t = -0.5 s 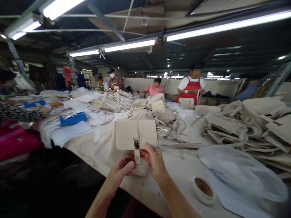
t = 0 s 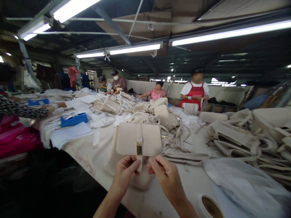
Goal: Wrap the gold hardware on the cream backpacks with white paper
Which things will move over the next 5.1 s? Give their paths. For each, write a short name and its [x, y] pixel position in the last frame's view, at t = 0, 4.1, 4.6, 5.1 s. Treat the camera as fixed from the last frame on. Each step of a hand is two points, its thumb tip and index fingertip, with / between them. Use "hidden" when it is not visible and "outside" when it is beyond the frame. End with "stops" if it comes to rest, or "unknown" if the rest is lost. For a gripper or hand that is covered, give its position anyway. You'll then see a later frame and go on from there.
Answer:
cream backpack with gold clasp: [135, 153] hidden [143, 157] [133, 155]
left hand: [142, 160]/[139, 164] [136, 171]/[133, 179] [165, 134]/[168, 138] [164, 141]/[163, 147]

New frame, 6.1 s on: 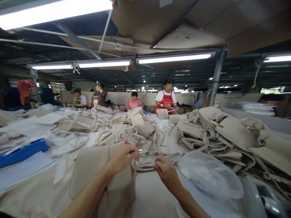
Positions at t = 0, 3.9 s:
right hand: [152, 161]/[153, 169] [283, 199]/[278, 195]

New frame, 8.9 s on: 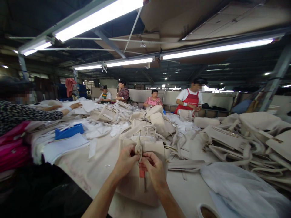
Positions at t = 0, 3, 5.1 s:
cream backpack with gold clasp: [141, 171] hidden [141, 165]
white wrapping paper sheet: hidden outside [150, 157]
right hand: [141, 157]/[141, 157] outside [154, 160]/[148, 162]

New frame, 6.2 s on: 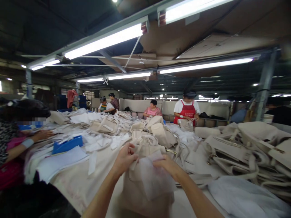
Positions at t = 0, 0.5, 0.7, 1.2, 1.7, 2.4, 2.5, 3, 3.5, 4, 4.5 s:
cream backpack with gold clasp: [146, 185] [148, 180] [148, 181] [145, 181] [147, 180] [148, 179] [148, 179] [148, 179] [148, 182] stops
white wrapping paper sheet: [154, 176] [147, 167] [144, 165] [138, 157] [139, 155] [142, 164] [143, 164] [150, 166] [154, 167] [152, 171] [153, 162]
left hand: [140, 157]/[136, 151] [145, 159]/[137, 160] [145, 163]/[137, 165] [138, 165]/[134, 168] [145, 164]/[140, 174] [144, 167]/[146, 167] [145, 165]/[149, 168] [150, 161]/[147, 168] [153, 162]/[153, 166] [155, 166]/[153, 167] [156, 167]/[155, 165]
right hand: [155, 165]/[154, 166] [149, 152]/[146, 156] [144, 153]/[144, 155] [139, 154]/[138, 153] [141, 150]/[141, 152] [142, 155]/[143, 154] [142, 155]/[143, 154] [142, 157]/[143, 157] [161, 165]/[161, 167] [154, 155]/[153, 146] [154, 171]/[157, 166]

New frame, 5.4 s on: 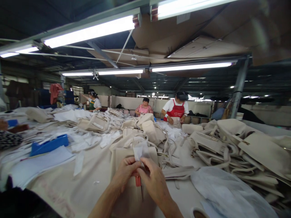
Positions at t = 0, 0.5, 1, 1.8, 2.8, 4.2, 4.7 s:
white wrapping paper sheet: [141, 156] [146, 162] [147, 161] [136, 169] [132, 168] hidden hidden
left hand: [144, 163]/[146, 165] [143, 159]/[143, 154] [144, 154]/[142, 151] [137, 155]/[137, 157] [131, 153]/[131, 153] unknown
right hand: [142, 168]/[137, 162] [151, 174]/[159, 161] [149, 172]/[145, 166] [143, 184]/[140, 197] [131, 149]/[136, 157] [178, 173]/[173, 171] outside

